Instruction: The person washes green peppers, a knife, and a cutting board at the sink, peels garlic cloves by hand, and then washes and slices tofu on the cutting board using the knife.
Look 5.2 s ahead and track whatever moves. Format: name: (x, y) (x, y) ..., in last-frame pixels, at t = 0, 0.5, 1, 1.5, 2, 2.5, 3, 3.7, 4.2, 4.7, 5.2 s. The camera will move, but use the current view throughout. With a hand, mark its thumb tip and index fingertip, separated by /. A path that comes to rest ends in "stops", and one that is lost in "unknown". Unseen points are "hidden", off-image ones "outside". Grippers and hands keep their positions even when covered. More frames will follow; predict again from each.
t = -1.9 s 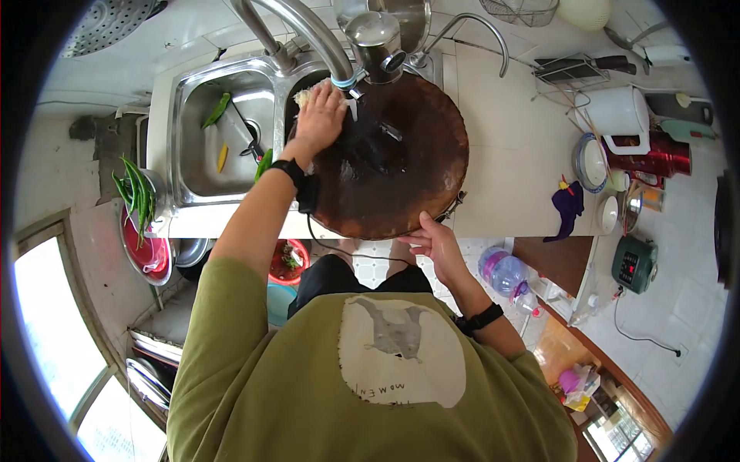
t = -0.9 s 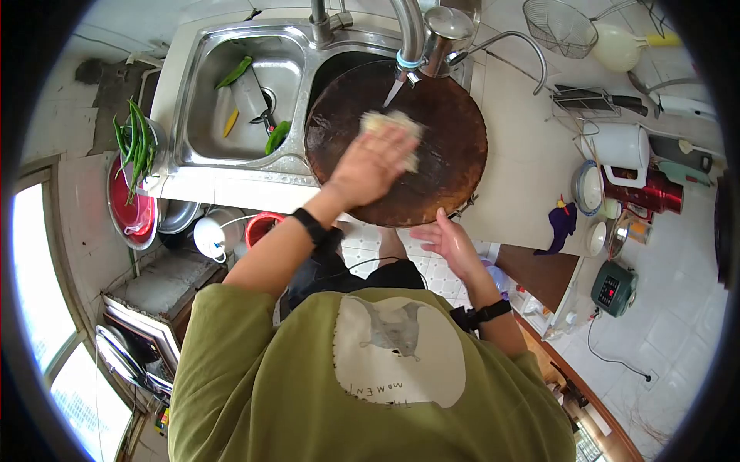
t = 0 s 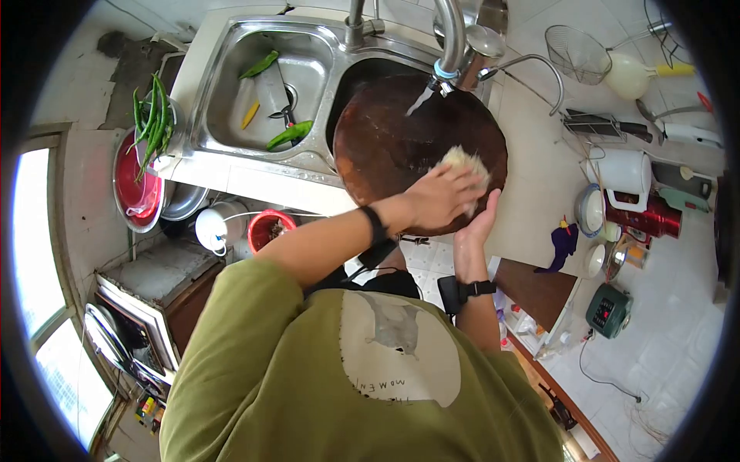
round dark wooden cutting board: (421, 154) (419, 152) (417, 153) (421, 156) (460, 162) (449, 160) (450, 163) (481, 163) (493, 158) stops
beige scrubbing sponge: (465, 169) (361, 97) (403, 98) (379, 97) (356, 97) stops
purple cloth: (563, 244) (563, 244) (563, 244) (563, 244) (563, 244) (569, 235) (577, 233) (574, 232) (574, 232) (570, 236) (574, 238)
left hand: (462, 205)/(478, 188) (373, 118)/(383, 96) (421, 133)/(428, 109) (438, 177)/(444, 143) (424, 139)/(415, 106) (436, 149)/(428, 117) (427, 146)/(416, 114) (402, 46)/(412, 30) (381, 34)/(396, 16) (375, 55)/(387, 42) (486, 186)/(503, 177)
right hand: (501, 189)/(486, 178) (491, 189)/(478, 185) (491, 188)/(475, 184) (496, 189)/(476, 189) (537, 156)/(525, 163) (577, 240)/(581, 238) (568, 227)/(572, 225) (551, 181)/(552, 181) (562, 162)/(559, 160) (569, 245)/(575, 245) (562, 247)/(572, 239)

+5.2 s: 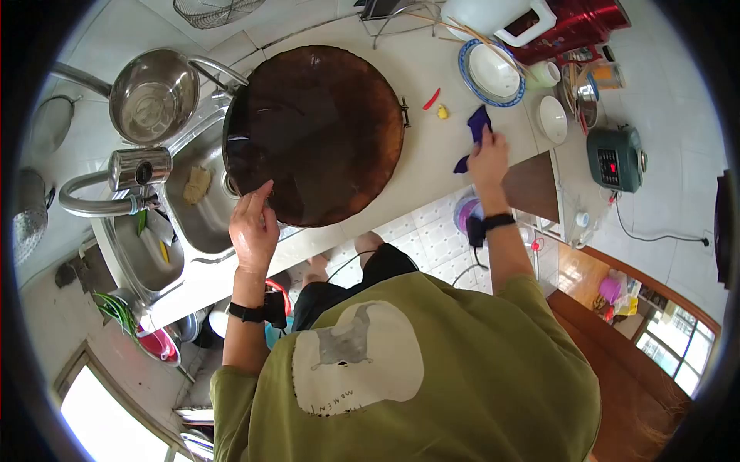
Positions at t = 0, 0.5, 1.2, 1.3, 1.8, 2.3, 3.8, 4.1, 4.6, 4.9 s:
purple cloth: (478, 129) (428, 98) (320, 257) (298, 259) (257, 264) (266, 249) (183, 280) (171, 295) stops
thick green pepper: (183, 253) (183, 253) (183, 253) (183, 253) (183, 253) (183, 253) (183, 253) (183, 253) (184, 244) (146, 242)
left hand: (263, 208)/(272, 184) (237, 213)/(245, 196) (239, 345)/(230, 334) (256, 344)/(249, 332) (270, 280)/(248, 266) (278, 252)/(264, 249) (183, 296)/(170, 287) (167, 303)/(155, 298) (185, 261)/(186, 255) (154, 254)/(155, 256)
right hand: (479, 145)/(485, 127) (441, 109)/(439, 87) (321, 261)/(326, 250) (308, 266)/(307, 255) (271, 252)/(264, 245) (133, 168)/(142, 156) (108, 170)/(117, 154) (114, 169)/(124, 167) (103, 225)/(132, 247) (167, 198)/(177, 200)

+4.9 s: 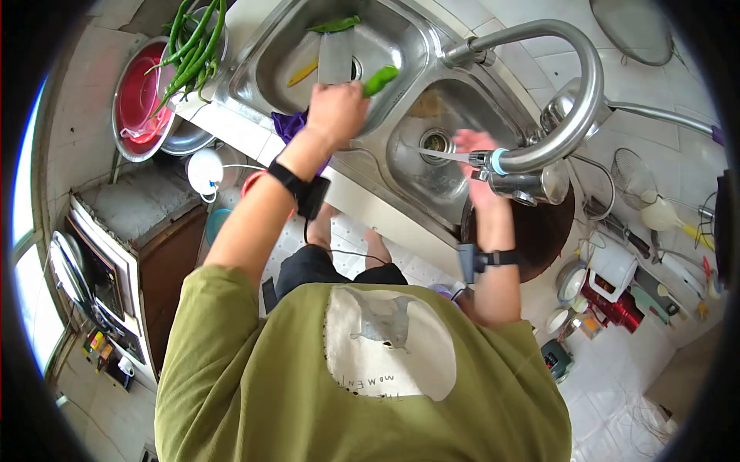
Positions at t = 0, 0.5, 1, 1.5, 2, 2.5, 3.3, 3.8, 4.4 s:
thick green pepper: (377, 82) (435, 133) (447, 139) (426, 137) (392, 142) (403, 146) (432, 171) (428, 133) (457, 162)
slender green pepper: (335, 24) (335, 24) (335, 24) (335, 24) (339, 24) (390, 59) (432, 135) (419, 123) (449, 145)
left hand: (365, 101)/(355, 98) (435, 147)/(432, 167) (436, 167)/(430, 155) (415, 171)/(410, 155) (325, 47)/(326, 42) (378, 79)/(380, 79) (428, 143)/(427, 150) (424, 128)/(425, 136) (437, 159)/(439, 163)
right hand: (481, 134)/(463, 131) (449, 124)/(432, 126) (441, 132)/(437, 129) (425, 123)/(420, 125) (381, 138)/(398, 128) (413, 134)/(412, 130) (448, 132)/(430, 133) (440, 154)/(444, 152) (473, 174)/(475, 169)

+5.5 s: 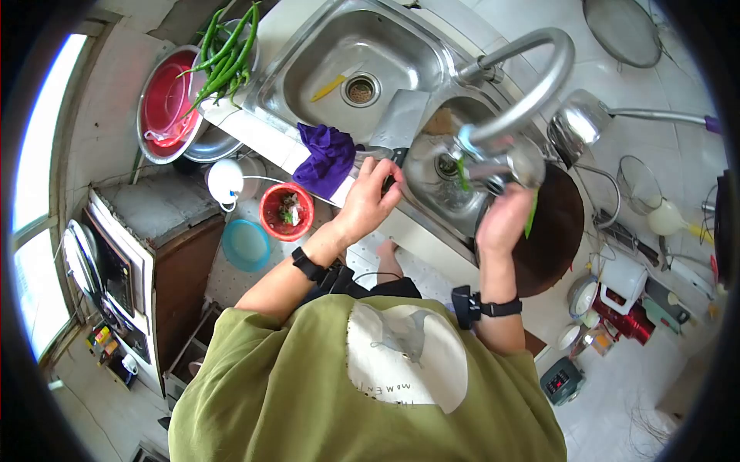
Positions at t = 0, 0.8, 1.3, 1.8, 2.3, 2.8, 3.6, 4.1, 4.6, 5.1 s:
thick green pepper: (464, 176) (528, 196) (549, 203) (543, 200) stops
steel cleaver with black handle: (400, 127) (362, 119) (368, 116) (361, 111) (357, 125) hidden hidden hidden hidden hidden
curved steel faucet with filter: (532, 102) (504, 84) (504, 84) (504, 84) (504, 84) (504, 84) hidden hidden hidden hidden
left hand: (397, 188)/(397, 178) (377, 162)/(374, 146) (376, 159)/(366, 140) (371, 167)/(369, 142) (259, 252)/(256, 238) (274, 376)/(267, 368) (290, 437)/(286, 433) (290, 437)/(289, 434) (279, 419)/(278, 416) (289, 405)/(288, 402)
right hand: (523, 179)/(516, 152) (454, 176)/(453, 173) (545, 228)/(548, 221) (513, 98)/(514, 92) (448, 148)/(440, 141) (329, 298)/(327, 296) (247, 421)/(242, 424) (216, 435)/(209, 433) stops

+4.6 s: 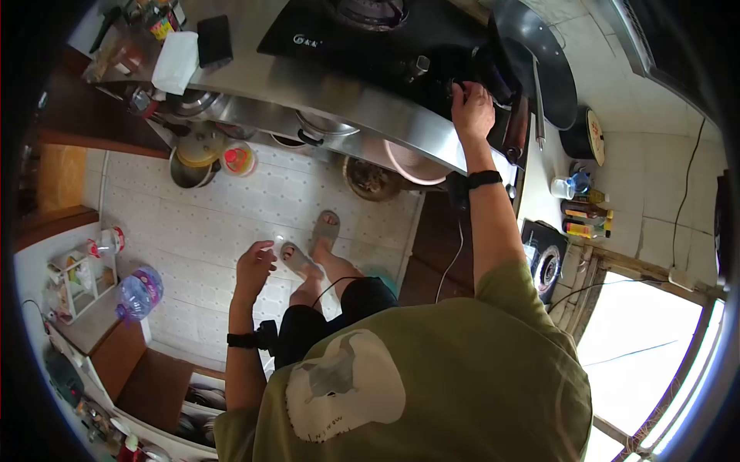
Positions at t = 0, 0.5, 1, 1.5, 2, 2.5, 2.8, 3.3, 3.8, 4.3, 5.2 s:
black stove knob: (458, 90) (459, 87) (464, 82) (460, 71) (451, 82) (451, 82) (451, 82) (451, 82) (451, 82) (451, 82) hidden
garlic cloves: hidden hidden hidden hidden hidden hidden hidden (334, 199) (339, 224) (364, 218) (219, 459)
left hand: (272, 253)/(274, 243) (263, 271)/(265, 263) (274, 266)/(275, 260) (304, 251)/(307, 245) (318, 236)/(319, 232) (325, 224)/(325, 219) (325, 221)/(326, 217) (330, 207)/(327, 203) (333, 223)/(341, 222) (363, 222)/(357, 212) (221, 459)/(215, 457)
right hand: (456, 87)/(466, 87) (448, 86)/(464, 93) (452, 89)/(464, 96) (433, 96)/(453, 84) (351, 193)/(349, 189) (368, 166)/(372, 161) (361, 157)/(368, 151) (337, 201)/(336, 191) (348, 220)/(341, 214) (374, 220)/(372, 210) (200, 450)/(198, 449)

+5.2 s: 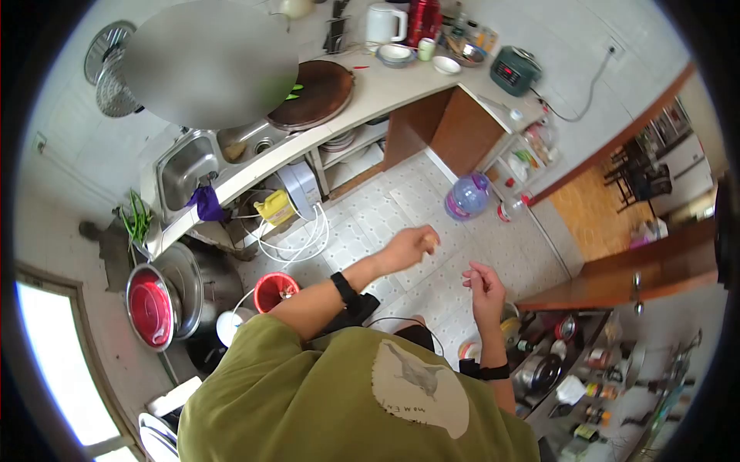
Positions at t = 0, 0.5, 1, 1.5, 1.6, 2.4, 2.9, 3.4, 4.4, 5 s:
steel cleaver with black handle: hidden hidden (192, 162) (184, 167) (184, 167) (282, 63) (284, 65) (281, 74) (288, 57) (303, 55)
garlic cloves: (431, 243) (325, 155) (233, 206) (215, 209) (218, 207) (301, 102) (306, 103) (305, 104) (293, 113) (287, 113)
left hand: (429, 245)/(437, 244) (327, 154)/(327, 157) (237, 199)/(241, 201) (217, 207)/(215, 207) (219, 207)/(218, 205) (301, 99)/(300, 105) (304, 102)/(304, 107) (304, 102)/(302, 107) (298, 109)/(294, 111) (289, 110)/(286, 113)
right hand: (476, 273)/(472, 265) (430, 136)/(423, 135) (260, 157)/(260, 160) (201, 177)/(206, 173) (203, 179)/(208, 175) (316, 81)/(313, 79) (319, 89)/(315, 86) (313, 95)/(309, 92) (316, 78)/(315, 77) (333, 77)/(327, 72)

